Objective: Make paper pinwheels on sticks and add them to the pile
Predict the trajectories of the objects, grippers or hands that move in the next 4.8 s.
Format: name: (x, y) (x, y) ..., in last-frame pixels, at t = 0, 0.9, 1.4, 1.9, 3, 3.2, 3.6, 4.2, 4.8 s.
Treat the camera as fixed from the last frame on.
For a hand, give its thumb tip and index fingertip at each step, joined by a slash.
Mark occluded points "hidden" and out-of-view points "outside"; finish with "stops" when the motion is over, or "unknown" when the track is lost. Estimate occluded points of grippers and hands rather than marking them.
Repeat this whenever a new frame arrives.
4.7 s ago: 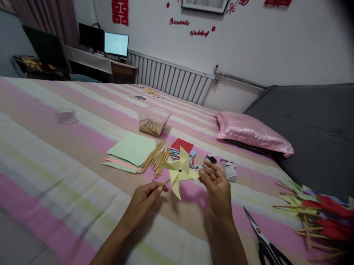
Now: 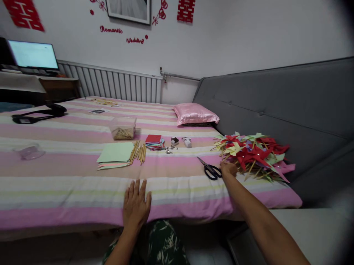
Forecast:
red paper square: (153, 138) (153, 138) (153, 138) (153, 138) (153, 138) (153, 138) (153, 138) (145, 137) (146, 137)

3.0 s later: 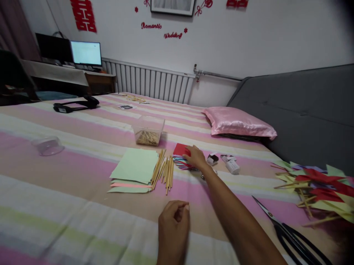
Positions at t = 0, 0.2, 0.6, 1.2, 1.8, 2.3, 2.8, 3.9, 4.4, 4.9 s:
red paper square: (181, 149) (181, 149) (181, 149) (183, 150) (184, 150) (184, 150) (185, 150) (189, 148) (181, 199) (185, 198)
right hand: (184, 155)/(185, 148) (185, 156)/(185, 150) (186, 155)/(185, 152) (187, 157)/(186, 152) (191, 159)/(187, 152) (189, 158)/(188, 153) (190, 156)/(187, 154) (201, 155)/(199, 153) (196, 191)/(196, 191) (202, 184)/(196, 174)

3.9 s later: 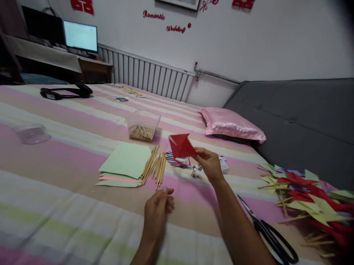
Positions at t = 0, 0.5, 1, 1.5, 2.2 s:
red paper square: (181, 146) (170, 195) (175, 196) (179, 194) (179, 205)
right hand: (192, 154)/(190, 152) (185, 188)/(184, 188) (190, 182)/(186, 172) (189, 185)/(185, 182) (190, 198)/(187, 203)

